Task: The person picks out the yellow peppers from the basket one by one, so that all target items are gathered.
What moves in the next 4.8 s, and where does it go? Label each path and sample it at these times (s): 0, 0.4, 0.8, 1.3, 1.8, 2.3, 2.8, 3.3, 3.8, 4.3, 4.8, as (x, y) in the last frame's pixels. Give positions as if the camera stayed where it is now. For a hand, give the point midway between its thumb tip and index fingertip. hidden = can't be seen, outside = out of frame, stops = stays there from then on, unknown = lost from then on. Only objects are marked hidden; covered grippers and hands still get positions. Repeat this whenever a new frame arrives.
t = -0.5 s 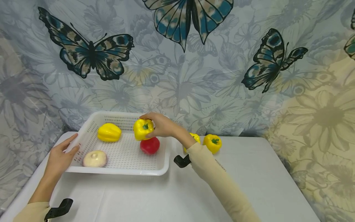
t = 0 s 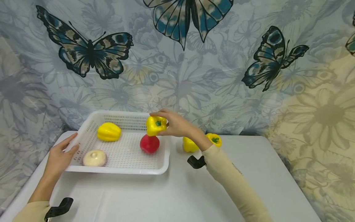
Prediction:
yellow bell pepper: (156, 125) (165, 123) (178, 124) (196, 122) (218, 125) (231, 133) (231, 142) stops
right hand: (158, 126) (169, 123) (181, 123) (201, 122) (224, 124) (236, 131) (236, 139) (237, 139) (236, 138) (233, 131) (225, 125)

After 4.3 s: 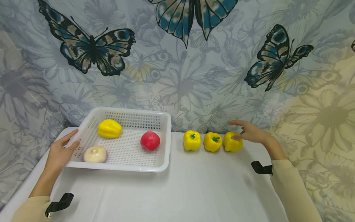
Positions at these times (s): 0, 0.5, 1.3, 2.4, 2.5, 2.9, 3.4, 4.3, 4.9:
right hand: (234, 131) (226, 124) (212, 117) (175, 117) (172, 117) (162, 119) (151, 121) (125, 124) (107, 129)

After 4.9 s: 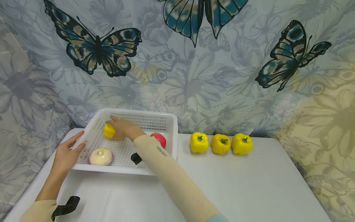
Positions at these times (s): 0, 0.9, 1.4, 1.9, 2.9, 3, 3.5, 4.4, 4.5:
yellow bell pepper: (114, 131) (121, 142) (119, 140) (122, 141) (134, 136) (137, 134) (148, 130) (168, 127) (170, 126)
right hand: (113, 131) (115, 141) (114, 138) (119, 141) (134, 137) (137, 135) (149, 130) (170, 126) (172, 125)

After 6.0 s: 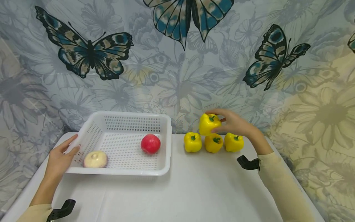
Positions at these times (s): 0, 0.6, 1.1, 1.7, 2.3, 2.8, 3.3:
yellow bell pepper: (210, 124) (231, 124) (254, 124) (253, 142) stops
right hand: (213, 122) (236, 122) (259, 123) (257, 140) stops

